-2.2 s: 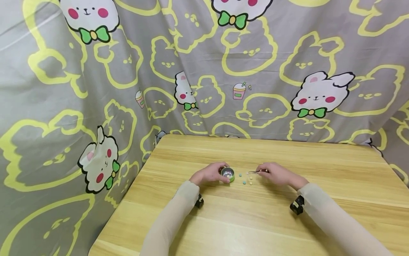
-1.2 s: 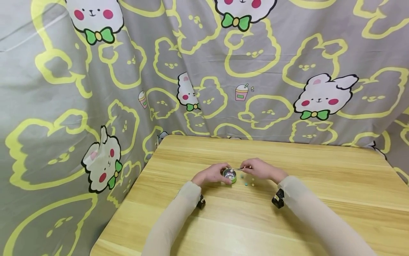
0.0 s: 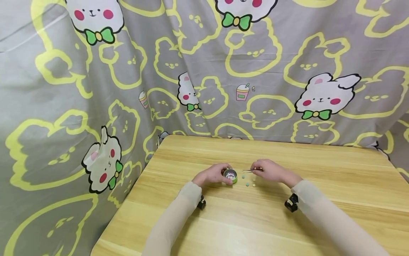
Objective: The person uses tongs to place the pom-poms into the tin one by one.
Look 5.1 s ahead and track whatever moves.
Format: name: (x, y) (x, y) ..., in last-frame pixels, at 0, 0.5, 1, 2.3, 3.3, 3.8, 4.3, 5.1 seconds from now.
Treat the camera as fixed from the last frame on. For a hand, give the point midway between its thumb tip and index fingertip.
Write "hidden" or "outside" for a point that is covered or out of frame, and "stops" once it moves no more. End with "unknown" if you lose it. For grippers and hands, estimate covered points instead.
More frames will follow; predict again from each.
metal tongs: (252, 170) (262, 178) (264, 182) (264, 180) (260, 172) (254, 168) (248, 168) (241, 170)
yellow pom-pom: (254, 185) (254, 185) (254, 185) (255, 184) (250, 173) (244, 169) (239, 169) (232, 172)
right hand: (253, 173) (263, 181) (265, 185) (266, 183) (261, 174) (255, 170) (248, 170) (242, 172)

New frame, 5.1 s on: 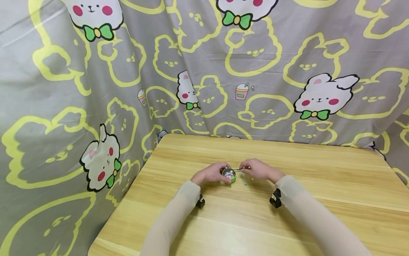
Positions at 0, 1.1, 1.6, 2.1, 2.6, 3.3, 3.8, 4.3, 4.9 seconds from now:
metal tongs: (240, 169) (260, 172) (263, 177) (262, 177) (261, 176) (261, 176) (259, 173) (252, 170) (240, 170)
yellow pom-pom: (252, 178) (252, 178) (252, 178) (252, 178) (252, 178) (251, 178) (249, 175) (242, 170) (231, 172)
right hand: (241, 171) (260, 175) (264, 179) (263, 179) (263, 178) (261, 179) (259, 176) (252, 171) (243, 172)

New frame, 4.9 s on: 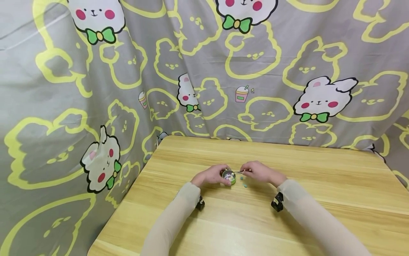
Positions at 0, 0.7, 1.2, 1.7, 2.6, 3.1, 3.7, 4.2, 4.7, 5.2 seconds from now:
metal tongs: (240, 172) (247, 174) (255, 181) (256, 183) (256, 177) (249, 172) (239, 173) (237, 173) (237, 173) (243, 171)
blue pom-pom: (246, 186) (246, 186) (246, 186) (246, 186) (246, 179) (239, 174) (231, 175) (229, 176) hidden hidden
right hand: (243, 174) (247, 176) (255, 184) (257, 186) (256, 179) (249, 174) (241, 175) (239, 176) (238, 175) (244, 172)

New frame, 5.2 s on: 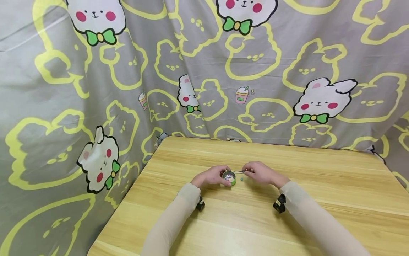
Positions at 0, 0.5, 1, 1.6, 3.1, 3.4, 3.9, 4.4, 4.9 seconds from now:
metal tongs: (243, 171) (252, 174) (252, 176) (252, 177) (254, 177) (255, 177) (256, 174) (250, 171) (240, 172)
blue pom-pom: (242, 179) (242, 179) (242, 179) (242, 179) (245, 180) (246, 179) (247, 175) (240, 172) (232, 174)
right hand: (244, 173) (253, 177) (252, 179) (252, 179) (255, 179) (256, 179) (257, 177) (250, 173) (242, 175)

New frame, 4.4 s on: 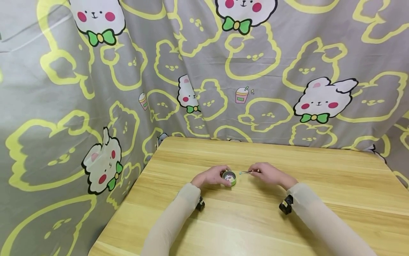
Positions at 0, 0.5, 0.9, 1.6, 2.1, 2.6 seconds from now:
metal tongs: (250, 171) (240, 172) (239, 173) (245, 172) (263, 173) (278, 178)
blue pom-pom: (240, 173) (232, 175) (230, 176) hidden hidden hidden
right hand: (251, 174) (242, 175) (240, 175) (247, 174) (264, 175) (280, 180)

